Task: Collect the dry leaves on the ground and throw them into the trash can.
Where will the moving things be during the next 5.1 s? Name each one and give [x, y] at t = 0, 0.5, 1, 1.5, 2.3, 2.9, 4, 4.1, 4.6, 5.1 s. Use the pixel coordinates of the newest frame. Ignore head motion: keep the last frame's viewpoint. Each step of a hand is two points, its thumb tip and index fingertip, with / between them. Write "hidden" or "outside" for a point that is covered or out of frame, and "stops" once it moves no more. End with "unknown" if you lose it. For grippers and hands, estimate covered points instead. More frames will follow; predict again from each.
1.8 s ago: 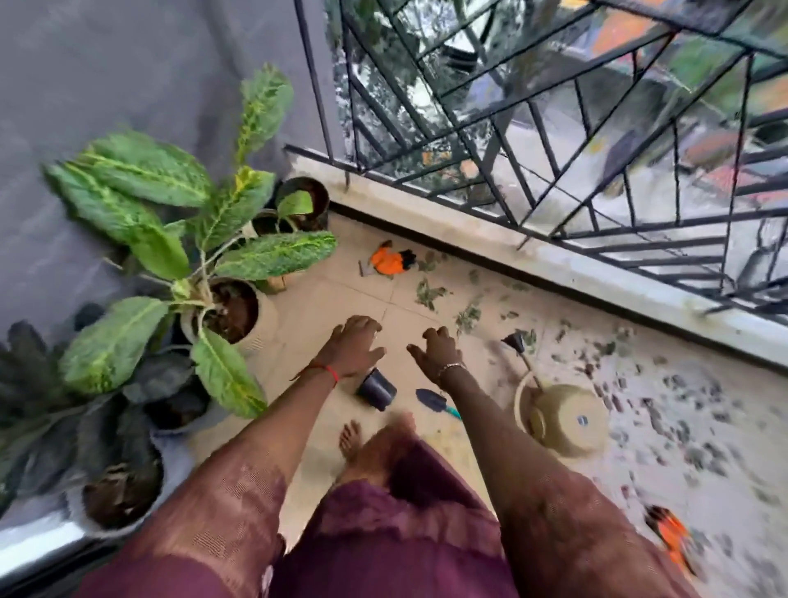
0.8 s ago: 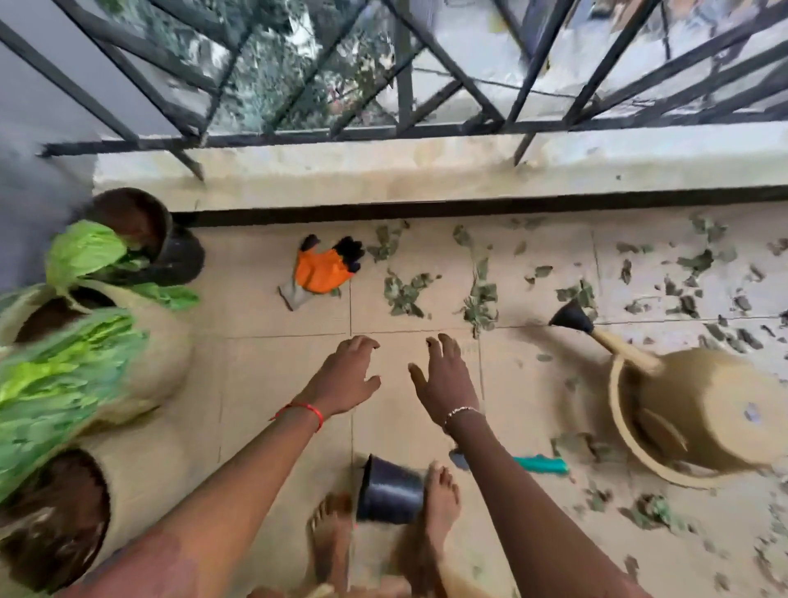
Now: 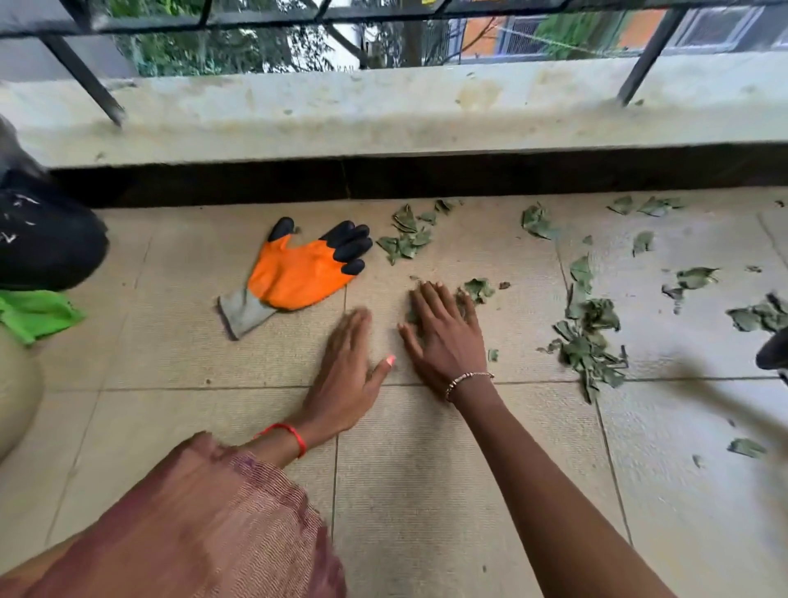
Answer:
bunch of dry green leaves: [446, 303] [438, 316] [440, 329] [439, 328] [431, 317] [446, 317] [489, 339] stops
left hand: [393, 353]/[370, 305] [434, 301]/[413, 246] [425, 284]/[401, 239] [421, 285]/[403, 242] [443, 324]/[425, 254] [448, 323]/[412, 253] [473, 277]/[461, 237] stops
right hand: [401, 321]/[414, 286] [430, 316]/[437, 281] [429, 232]/[440, 211] [427, 231]/[429, 232] [434, 268]/[428, 267] [524, 330]/[560, 312] [569, 281]/[594, 273] [554, 285]/[555, 282] [548, 260]/[555, 247] [533, 221]/[540, 215]

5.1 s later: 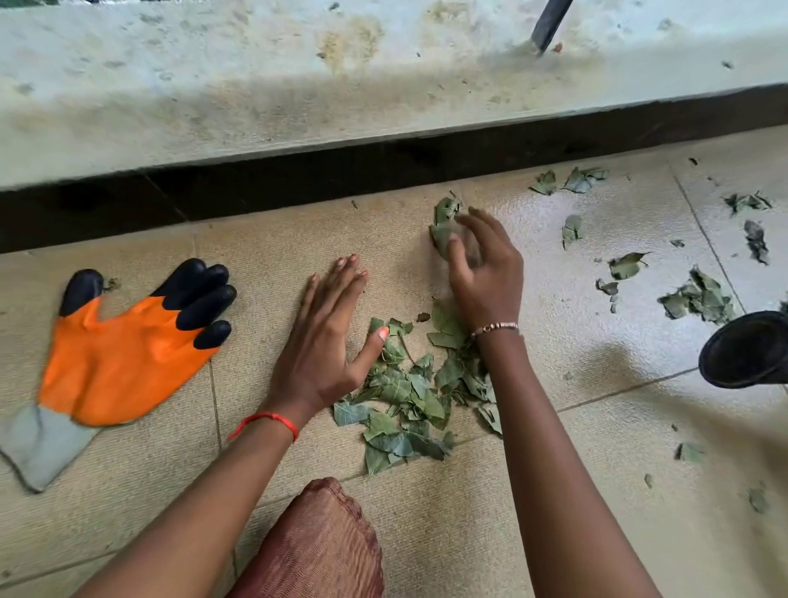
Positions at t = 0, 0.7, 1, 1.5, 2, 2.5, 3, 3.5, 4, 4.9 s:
bunch of dry green leaves: [412, 395] [407, 387] [404, 392] [410, 413] [387, 425] [346, 441] [320, 457] [275, 450] [278, 449] [302, 448]
left hand: [386, 323]/[363, 265] [392, 334]/[374, 268] [397, 345]/[405, 289] [404, 372]/[407, 310] [384, 385]/[414, 371] unknown
right hand: [451, 229]/[457, 213] [453, 315]/[453, 282] [425, 330]/[420, 292] [453, 407]/[469, 346] [401, 394]/[390, 382] [331, 420]/[320, 378] [322, 438]/[352, 345] [337, 483]/[336, 399] [391, 505]/[367, 472] [461, 449]/[458, 459]

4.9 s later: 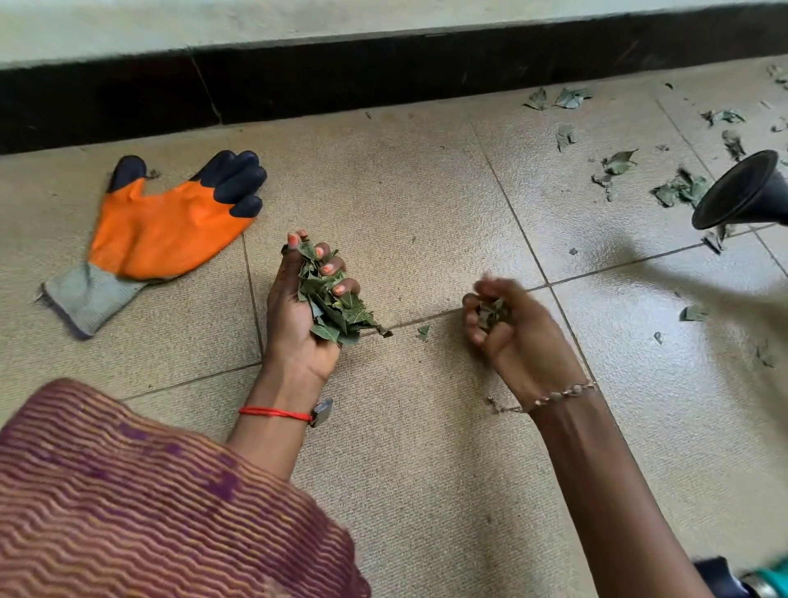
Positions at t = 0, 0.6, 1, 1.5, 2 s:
left hand: [301, 236]/[311, 251] [298, 240]/[307, 248] [297, 239]/[312, 256] [287, 242]/[303, 260] [286, 246]/[299, 259]
right hand: [479, 282]/[476, 291] [421, 333]/[419, 331] [429, 328]/[413, 326] [471, 312]/[463, 314] [418, 331]/[420, 337]

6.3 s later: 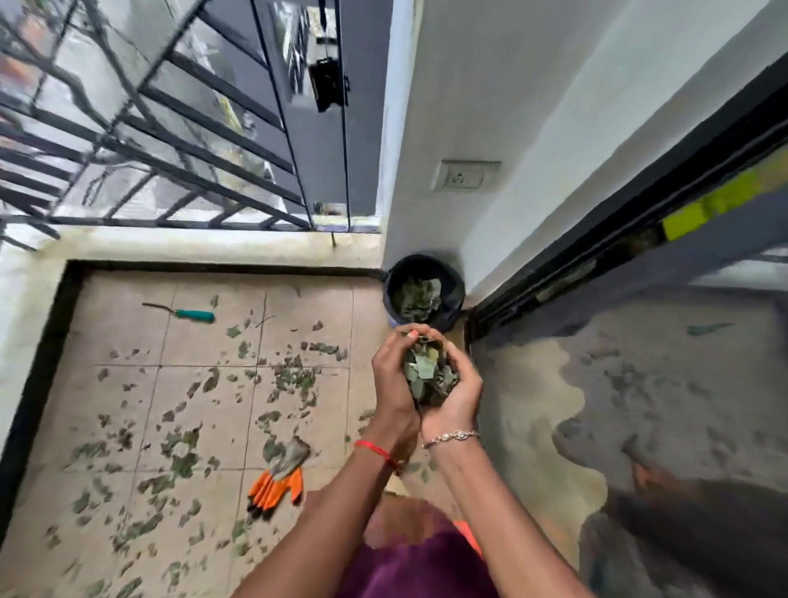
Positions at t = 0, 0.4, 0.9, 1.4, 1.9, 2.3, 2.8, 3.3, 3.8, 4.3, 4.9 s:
bunch of dry green leaves: [427, 370] [432, 305] [419, 284] [419, 284] [419, 284] hidden hidden hidden hidden hidden hidden
left hand: [424, 335]/[434, 331] [430, 290]/[435, 286] unknown

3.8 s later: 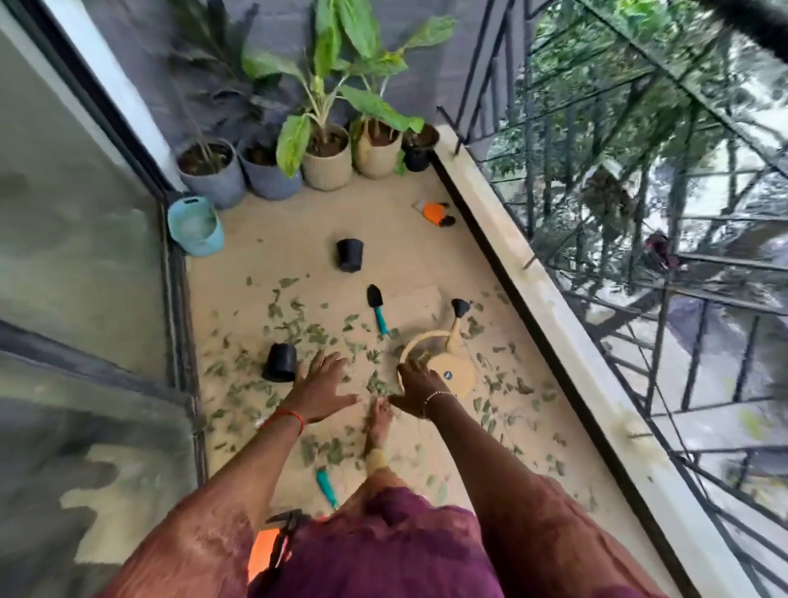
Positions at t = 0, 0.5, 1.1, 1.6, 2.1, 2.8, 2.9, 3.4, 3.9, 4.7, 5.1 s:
pile of dry green leaf pieces: [283, 300] [283, 300] [283, 300] [283, 300] [283, 300] [283, 300] [283, 300] [283, 300] [283, 300] [273, 286] [272, 293]
left hand: [361, 394]/[344, 355] [366, 258]/[348, 231] [315, 159]/[295, 151] [265, 123]/[234, 127] [287, 128]/[262, 147] [313, 181]/[290, 200] [313, 197]/[290, 215] [306, 268]/[289, 287] [283, 290]/[274, 306] stops
right hand: [389, 394]/[401, 361] [379, 258]/[386, 239] [329, 162]/[331, 155] [268, 114]/[253, 109] [284, 111]/[265, 121] [302, 167]/[287, 176] [301, 187]/[287, 195] [309, 270]/[290, 276] [279, 285]/[263, 285] [269, 279]/[254, 279] [268, 290]/[254, 297]

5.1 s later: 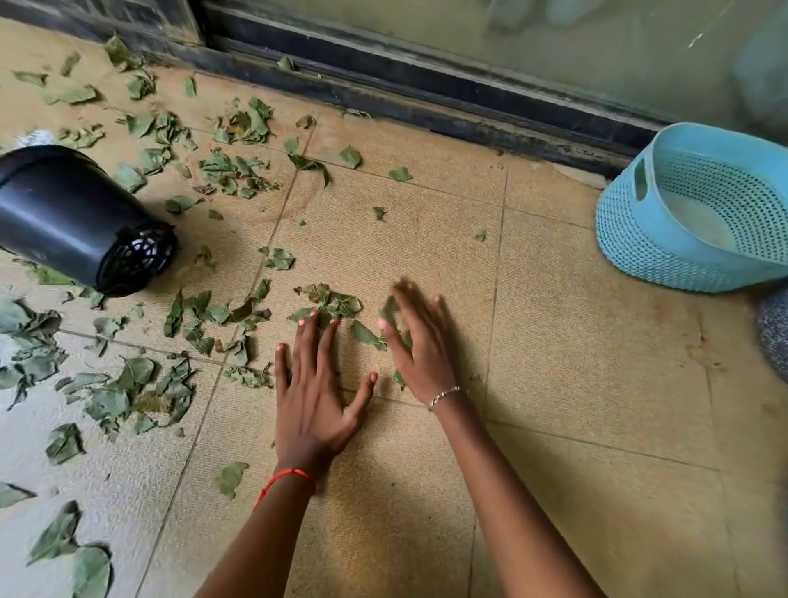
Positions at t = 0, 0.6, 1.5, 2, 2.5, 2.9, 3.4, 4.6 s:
pile of dry green leaf pieces: [376, 330] [385, 331] [385, 331] [385, 331] [385, 331] [385, 331] [365, 326] [249, 360]
left hand: [374, 369]/[334, 316] [371, 368]/[324, 314] [348, 274]/[314, 235] [342, 272]/[311, 241] [341, 266]/[308, 231] [337, 263]/[287, 215] [317, 270]/[314, 244] [184, 348]/[160, 313]
right hand: [382, 315]/[397, 277] [393, 285]/[417, 240] [461, 175]/[496, 152] [384, 184]/[403, 154] [306, 181]/[314, 135] [337, 223]/[321, 227] [401, 266]/[395, 254] [195, 278]/[206, 235]

